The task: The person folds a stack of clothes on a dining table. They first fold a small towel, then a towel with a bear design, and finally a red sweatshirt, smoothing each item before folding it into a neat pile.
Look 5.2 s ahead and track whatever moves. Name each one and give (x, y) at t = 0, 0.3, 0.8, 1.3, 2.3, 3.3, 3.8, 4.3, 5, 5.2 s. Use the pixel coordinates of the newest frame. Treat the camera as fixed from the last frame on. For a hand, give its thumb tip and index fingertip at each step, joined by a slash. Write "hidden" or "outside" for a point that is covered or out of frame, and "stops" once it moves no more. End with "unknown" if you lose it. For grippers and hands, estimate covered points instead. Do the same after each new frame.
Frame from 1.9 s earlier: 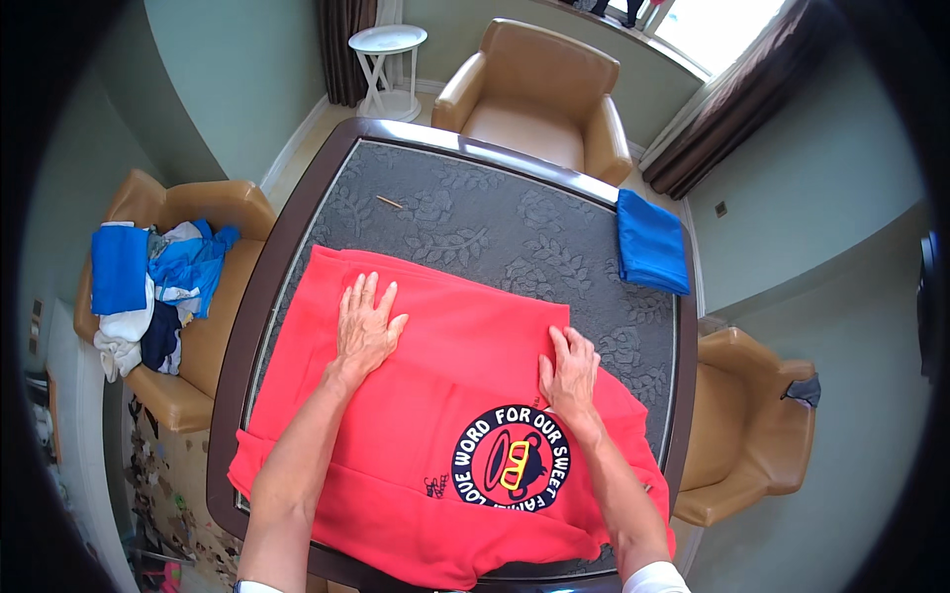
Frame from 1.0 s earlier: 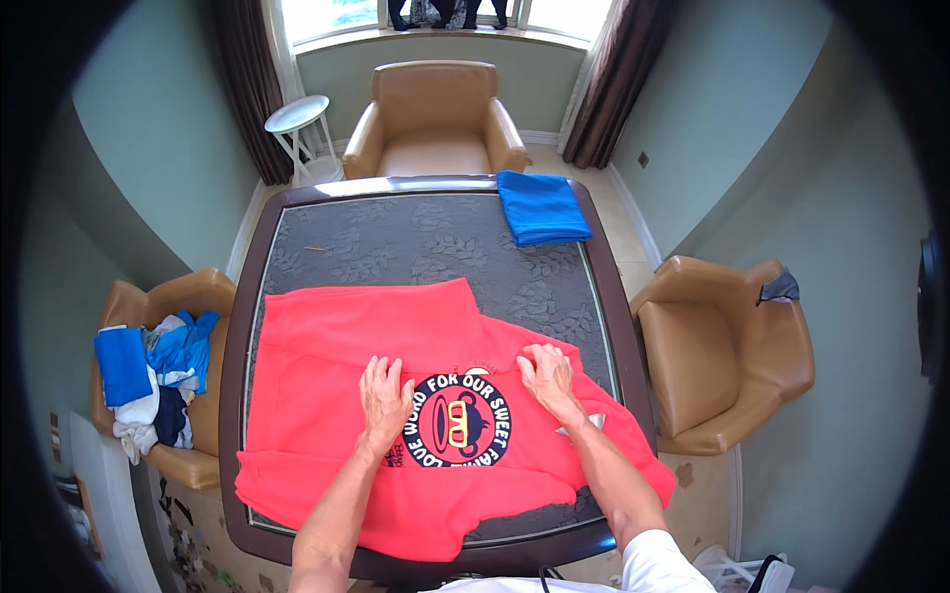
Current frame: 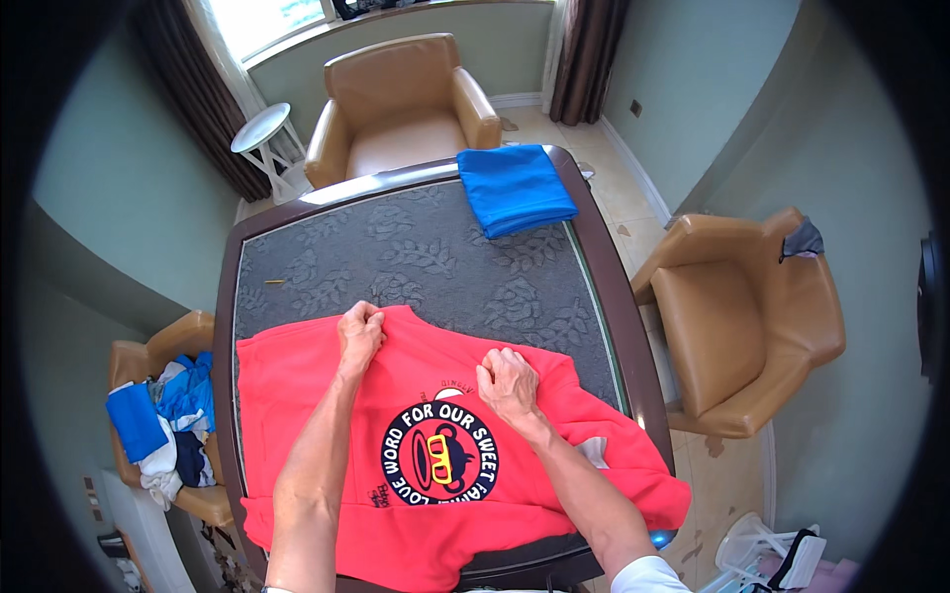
left hand: (381, 315)/(380, 321) (395, 304)/(397, 309) (397, 313)/(399, 319) (403, 316)/(401, 316) (464, 375)/(442, 332) (403, 362)/(378, 338) (382, 335)/(369, 317) (384, 332)/(369, 317) (388, 338)/(361, 314) (399, 371)/(372, 345)
right hand: (480, 364)/(491, 368) (493, 364)/(502, 370) (486, 365)/(494, 360) (501, 349)/(511, 345) (474, 374)/(473, 349) (494, 394)/(501, 364) (501, 397)/(506, 374) (420, 309)/(417, 290) (464, 373)/(456, 344) (499, 388)/(491, 360)

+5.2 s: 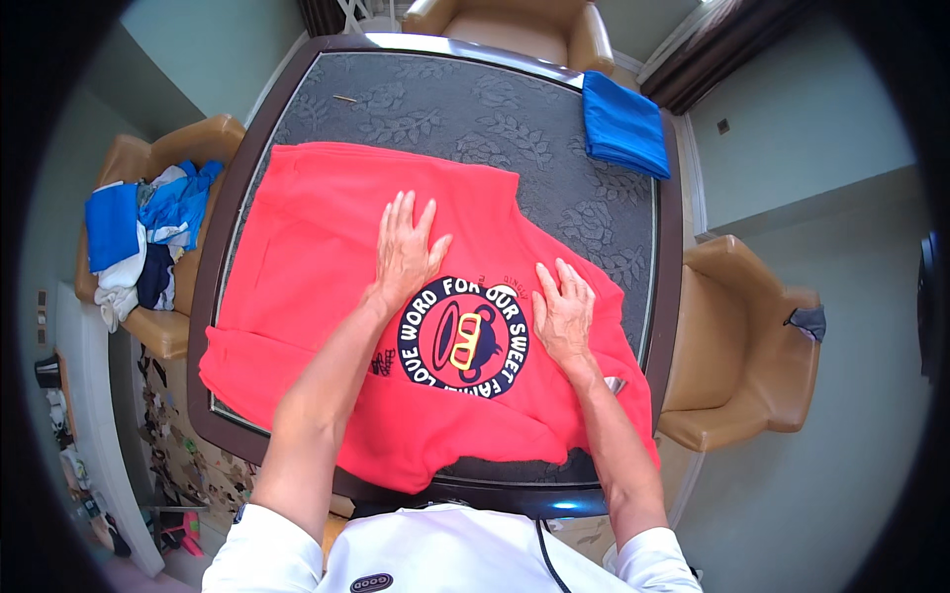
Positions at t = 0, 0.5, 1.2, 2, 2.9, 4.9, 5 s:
red hooded sweatshirt: (411, 314) (411, 314) (411, 314) (409, 309) (425, 312) (395, 305) (393, 305)
left hand: (444, 238)/(429, 200) (448, 437)/(426, 398) (449, 456)/(439, 416) (512, 482)/(531, 454) (526, 464)/(544, 439) (520, 428)/(508, 410) (522, 429)/(511, 411)
right hand: (536, 296)/(542, 266) (504, 417)/(511, 393) (620, 402)/(636, 389) (625, 417)/(625, 416) (634, 411)/(638, 413) (513, 319)/(520, 299) (501, 324)/(507, 304)

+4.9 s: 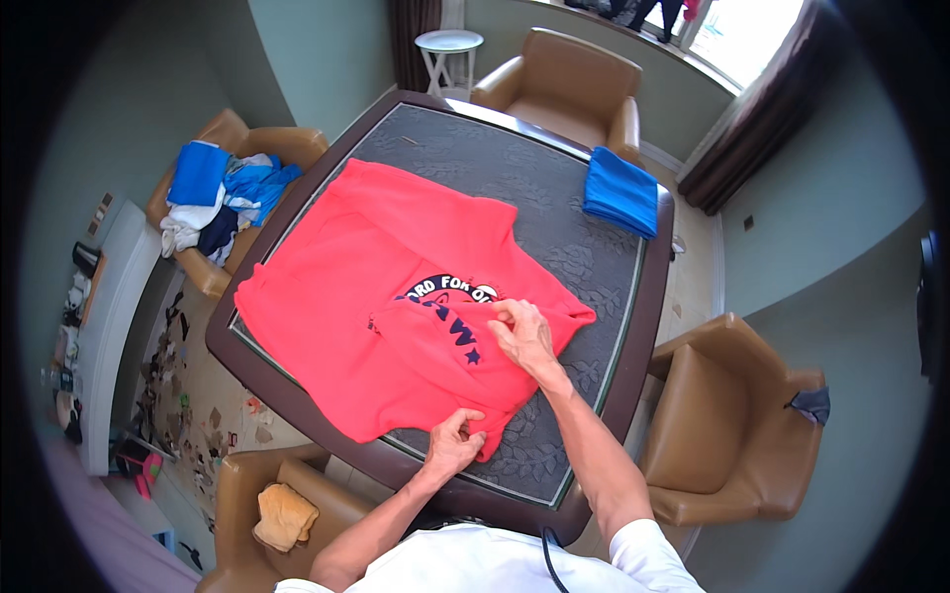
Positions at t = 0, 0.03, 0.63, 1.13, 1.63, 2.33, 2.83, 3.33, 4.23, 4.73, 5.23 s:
red hooded sweatshirt: (404, 296) (402, 296) (405, 300) (401, 303) (399, 303) (397, 300) (403, 300) (402, 299) (432, 340) stops
left hand: (482, 433)/(476, 414) (484, 434)/(478, 417) (478, 421)/(473, 410) (414, 340)/(408, 330) (401, 342)/(402, 357) (413, 338)/(400, 316) (482, 395)/(468, 367) (480, 436)/(484, 420) (531, 420)/(529, 397) (525, 318)/(529, 290) (513, 269)/(515, 246)
right hand: (494, 327)/(503, 312) (483, 329)/(492, 314) (485, 289)/(486, 286) (465, 341)/(458, 316) (470, 320)/(473, 319) (480, 299)/(483, 287) (575, 310)/(588, 289) (569, 322)/(571, 315) (604, 350)/(611, 334) (536, 351)/(556, 327) (541, 352)/(559, 332)

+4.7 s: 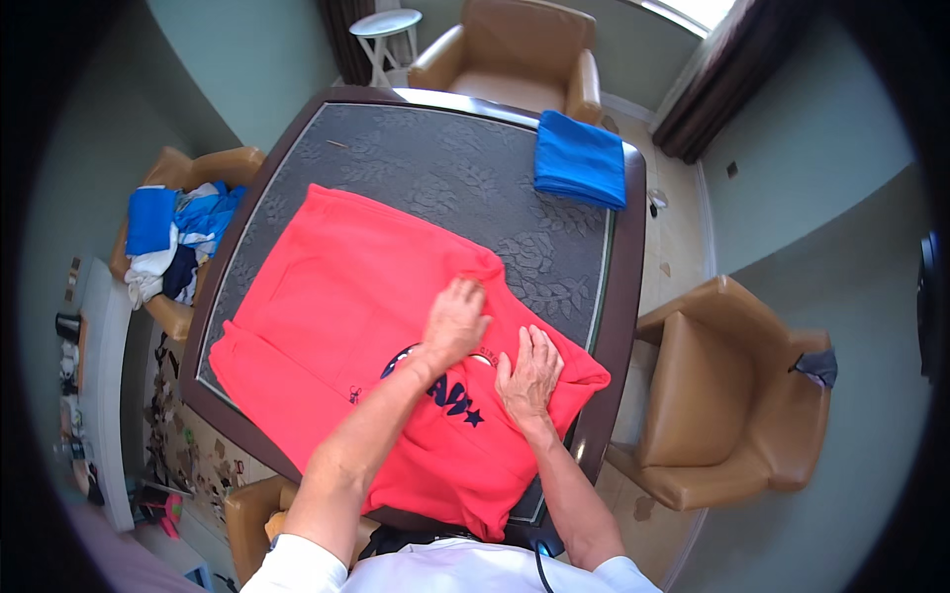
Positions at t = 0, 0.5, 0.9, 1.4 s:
left hand: (487, 320)/(487, 289) (469, 265)/(468, 240) (444, 293)/(431, 267) (301, 459)/(294, 445)

